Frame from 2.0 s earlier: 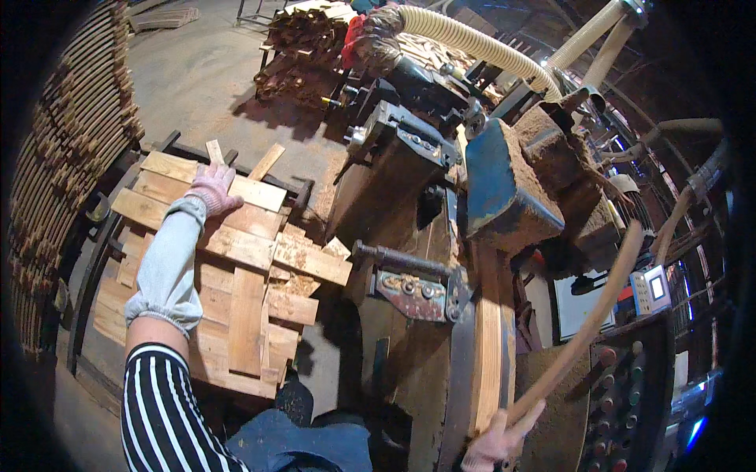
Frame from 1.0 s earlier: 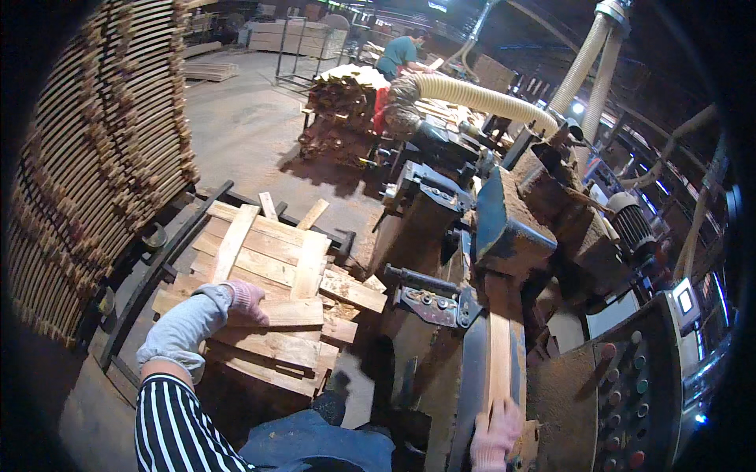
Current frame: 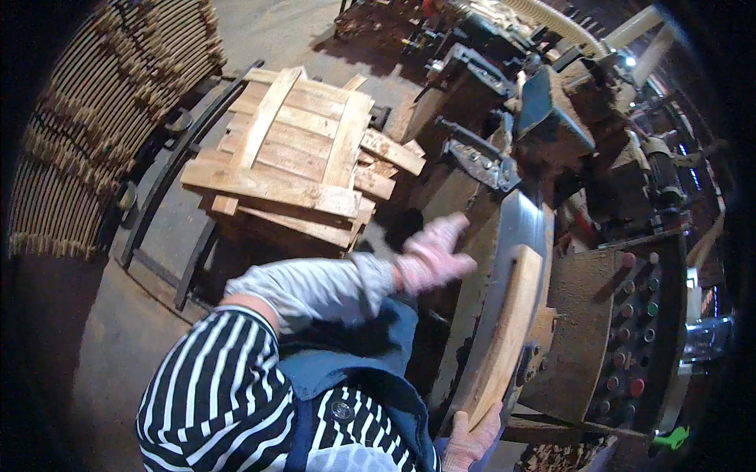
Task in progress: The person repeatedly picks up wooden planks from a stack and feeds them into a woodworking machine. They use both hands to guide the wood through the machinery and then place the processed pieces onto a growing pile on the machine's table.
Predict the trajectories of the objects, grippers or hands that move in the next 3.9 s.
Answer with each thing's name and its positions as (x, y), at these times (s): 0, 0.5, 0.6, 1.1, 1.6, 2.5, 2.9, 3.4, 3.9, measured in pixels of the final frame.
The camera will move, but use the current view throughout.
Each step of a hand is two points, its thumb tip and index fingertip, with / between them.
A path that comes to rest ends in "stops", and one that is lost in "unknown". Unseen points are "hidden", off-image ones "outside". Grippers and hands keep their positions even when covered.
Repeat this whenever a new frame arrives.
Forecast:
pair of wooden planks: (506, 336) (568, 184) (557, 175) (517, 280) (534, 211) hidden hidden hidden hidden
pair of wooden planks: (269, 189) (271, 185) (270, 162) (268, 95) (376, 131) (582, 244) (543, 219) (518, 265) (561, 292)
wooden plank: (346, 142) (346, 142) (346, 142) (346, 142) (346, 139) (346, 135) (269, 191) (248, 212) (382, 213)
left hand: (471, 258)/(465, 227) (246, 194)/(253, 163) (251, 182)/(252, 151) (260, 146)/(236, 123) (370, 155)/(365, 151) (354, 170)/(329, 145) (274, 182)/(273, 191) (248, 204)/(243, 209) (377, 213)/(378, 210)
right hand: (463, 417)/(502, 404) (530, 253)/(560, 247) (525, 255)/(553, 244) (480, 377)/(500, 362) (487, 220)/(506, 202) (519, 335)/(553, 325) (516, 295)/(543, 276) (489, 357)/(504, 335) (494, 274)/(511, 249)

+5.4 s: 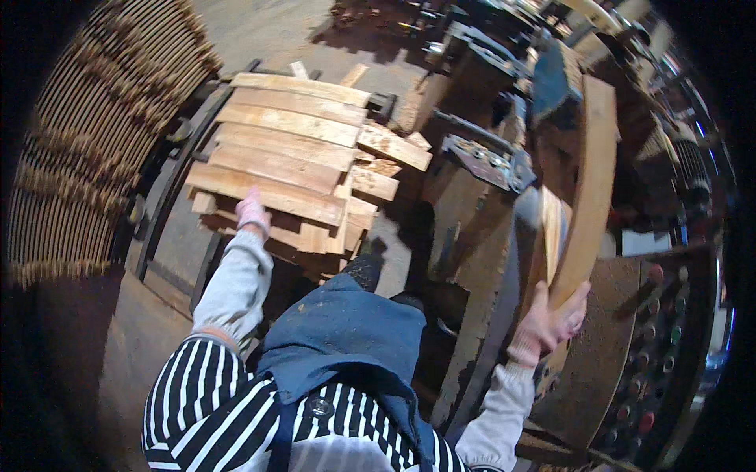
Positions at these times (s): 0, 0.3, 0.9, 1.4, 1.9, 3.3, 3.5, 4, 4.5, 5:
wooden plank: (589, 195) (595, 176) (540, 276) (535, 237) hidden hidden hidden hidden hidden hidden
pair of wooden planks: (266, 194) (282, 174) (278, 170) (396, 177) (537, 329) (551, 236) (559, 210) hidden hidden hidden
pair of wooden planks: hidden hidden hidden hidden hidden (299, 165) (312, 151) (496, 241) (576, 300) (583, 200)
pair of wooden planks: hidden hidden hidden hidden hidden (302, 196) (302, 196) (302, 196) (286, 190) (291, 180)
left hand: (268, 192)/(263, 193) (271, 166)/(269, 180) (270, 161)/(271, 169) (406, 190)/(409, 190) (389, 125)/(379, 115) (312, 180)/(314, 157) (325, 161)/(317, 148) (499, 231)/(490, 236) (313, 206)/(308, 175) (294, 197)/(294, 179)
right hand: (546, 292)/(589, 289) (549, 269)/(587, 262) (514, 353)/(531, 340) (474, 271)/(503, 229) (470, 413)/(508, 400) (533, 286)/(546, 268) (543, 233)/(555, 216) (466, 362)/(519, 327) (511, 375)/(552, 364) (533, 274)/(577, 262)

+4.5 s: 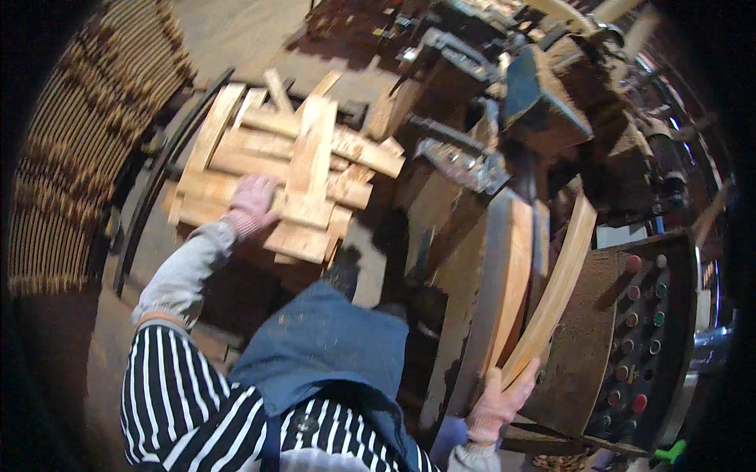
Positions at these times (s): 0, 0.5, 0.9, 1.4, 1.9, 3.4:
pair of wooden planks: (556, 293) (558, 193) (513, 308) (541, 197) hidden hidden
pair of wooden planks: (254, 198) (259, 188) (260, 207) (302, 136) (506, 306) (526, 254)
pair of wooden planks: (312, 151) (312, 151) (312, 151) (312, 151) (312, 151) (315, 176)
left hand: (281, 214)/(275, 181) (262, 205)/(261, 187) (245, 222)/(266, 189) (309, 195)/(288, 143) (495, 282)/(477, 225) (323, 196)/(309, 172)
right hand: (496, 373)/(537, 358) (510, 270)/(555, 255) (468, 387)/(499, 365) (515, 229)/(532, 209) (459, 409)/(500, 381) (513, 298)/(530, 278)

